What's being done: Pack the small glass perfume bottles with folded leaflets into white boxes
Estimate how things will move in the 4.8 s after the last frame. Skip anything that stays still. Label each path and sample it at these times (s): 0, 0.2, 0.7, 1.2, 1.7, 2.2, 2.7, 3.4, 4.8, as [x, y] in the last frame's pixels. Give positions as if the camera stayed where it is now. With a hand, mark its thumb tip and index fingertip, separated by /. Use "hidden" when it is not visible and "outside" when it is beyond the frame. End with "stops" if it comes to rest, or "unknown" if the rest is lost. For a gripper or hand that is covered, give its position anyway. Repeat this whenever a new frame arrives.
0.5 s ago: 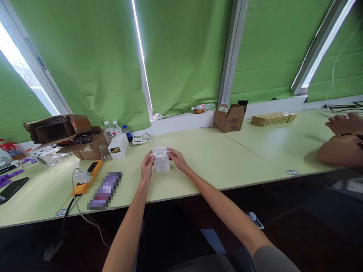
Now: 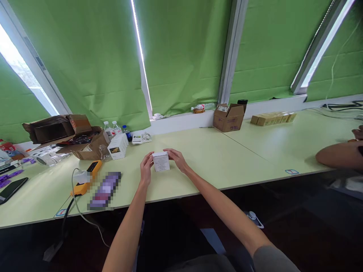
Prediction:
left hand: [153, 157]/[154, 153] [151, 156]/[154, 154] [153, 156]/[154, 154] [154, 157]/[155, 153] [158, 158]/[158, 154] [159, 160]/[158, 154] [159, 160]/[157, 154] [157, 159]/[157, 154] [155, 157]/[157, 155]
right hand: [169, 152]/[163, 151] [169, 151]/[163, 151] [167, 153]/[163, 152] [167, 154]/[163, 151] [166, 157]/[162, 153] [164, 158]/[162, 153] [164, 159]/[161, 153] [164, 156]/[162, 153] [167, 153]/[162, 153]

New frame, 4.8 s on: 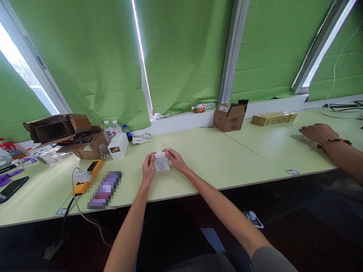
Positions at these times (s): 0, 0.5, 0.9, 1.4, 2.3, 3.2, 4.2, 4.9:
left hand: [155, 157]/[157, 154] [155, 157]/[157, 154] [153, 157]/[157, 154] [154, 157]/[157, 154] [155, 157]/[157, 154] [158, 161]/[159, 155] [165, 164]/[161, 154] [166, 165]/[164, 156]
right hand: [167, 153]/[162, 152] [166, 154]/[162, 152] [166, 154]/[162, 152] [166, 154]/[162, 152] [166, 154]/[162, 152] [168, 153]/[164, 152] [166, 162]/[163, 158] [169, 163]/[167, 166]

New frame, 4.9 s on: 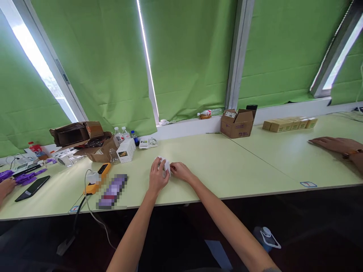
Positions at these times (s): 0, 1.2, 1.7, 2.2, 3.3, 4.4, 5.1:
assembled white perfume box: [164, 166] [141, 151] [139, 146] stops
flattened white perfume box: [144, 144] [144, 144] [144, 144] [144, 144] [151, 143] [153, 145] [156, 150]
small glass perfume bottle: [152, 142] [152, 142] [152, 142] [152, 142] [161, 141] [163, 143] [167, 149]
white paper leaflet: hidden [153, 145] [153, 145] [152, 144] [160, 144] [162, 146] [166, 152]
left hand: [168, 170]/[167, 161] [145, 156]/[141, 146] [143, 150]/[140, 142] [143, 149]/[139, 140] [144, 146]/[139, 138] [147, 152]/[147, 154] [148, 159]/[147, 164]
right hand: [172, 169]/[170, 172] [165, 171]/[163, 172] [153, 153]/[151, 148] [150, 150]/[151, 149] [160, 149]/[159, 148] [162, 152]/[161, 152] [165, 160]/[164, 159]

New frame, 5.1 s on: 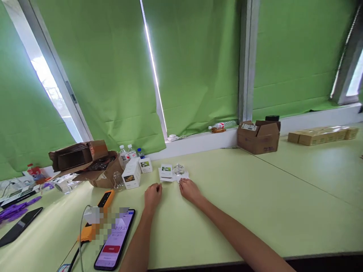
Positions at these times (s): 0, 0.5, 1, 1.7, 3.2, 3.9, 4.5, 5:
flattened white perfume box: [166, 172] [166, 181] [169, 198] [172, 203] [171, 203] [167, 202] [161, 194] [161, 188]
small glass perfume bottle: [179, 170] [181, 179] [188, 198] [192, 204] [188, 192] [188, 183] [197, 184] [198, 189]
white paper leaflet: [181, 177] [184, 191] [194, 216] [198, 225] [198, 225] [198, 225] [183, 198] [187, 194]
left hand: [159, 186]/[158, 193] [154, 188]/[156, 196] [156, 191]/[158, 199] [164, 197]/[164, 195] [166, 202]/[163, 192] [162, 199]/[157, 189] [151, 195]/[147, 190] [153, 188]/[151, 188]
right hand: [179, 186]/[177, 185] [183, 199]/[183, 200] [190, 226]/[190, 226] [196, 210]/[193, 193] [190, 199]/[190, 194] [191, 188]/[190, 183] [198, 190]/[197, 183] [200, 195]/[197, 185]

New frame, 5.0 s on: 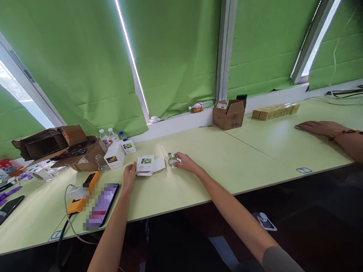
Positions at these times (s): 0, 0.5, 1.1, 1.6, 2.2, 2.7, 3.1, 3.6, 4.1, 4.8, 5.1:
flattened white perfume box: [145, 165] [142, 165] [141, 165] [145, 163] [146, 164] [146, 162] [142, 154] [159, 161] stops
small glass perfume bottle: [174, 161] [170, 166] [166, 166] [180, 154] [184, 152] stops
white paper leaflet: [159, 164] [162, 163] [156, 166] [154, 167] [141, 163] stops
left hand: [135, 164]/[134, 165] [165, 163]/[163, 158] [161, 165]/[159, 160] [144, 164]/[136, 162] [145, 163]/[140, 165] [152, 168]/[140, 161] [144, 161]/[137, 156] [154, 161]/[161, 159] [157, 163]/[159, 162] [155, 163]/[155, 162] [155, 164]/[154, 164]
right hand: [176, 166]/[174, 158] [171, 169]/[167, 162] [171, 168]/[167, 164] [183, 158]/[184, 152] [186, 149]/[186, 145] [174, 158]/[172, 156] [169, 162]/[168, 159] [162, 165]/[163, 160] [166, 160]/[165, 159] [164, 163]/[164, 166] [165, 163]/[165, 166]

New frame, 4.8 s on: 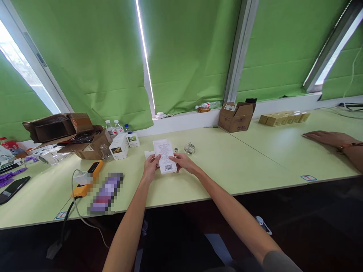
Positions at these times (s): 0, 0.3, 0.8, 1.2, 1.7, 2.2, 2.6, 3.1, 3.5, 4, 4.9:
right hand: [170, 158]/[168, 160] [171, 158]/[169, 161] [170, 167]/[167, 162] [170, 163]/[167, 160] [171, 158]/[169, 156] [171, 158]/[169, 158] [171, 159]/[168, 159] [167, 164]/[166, 155] [171, 157]/[167, 160] stops

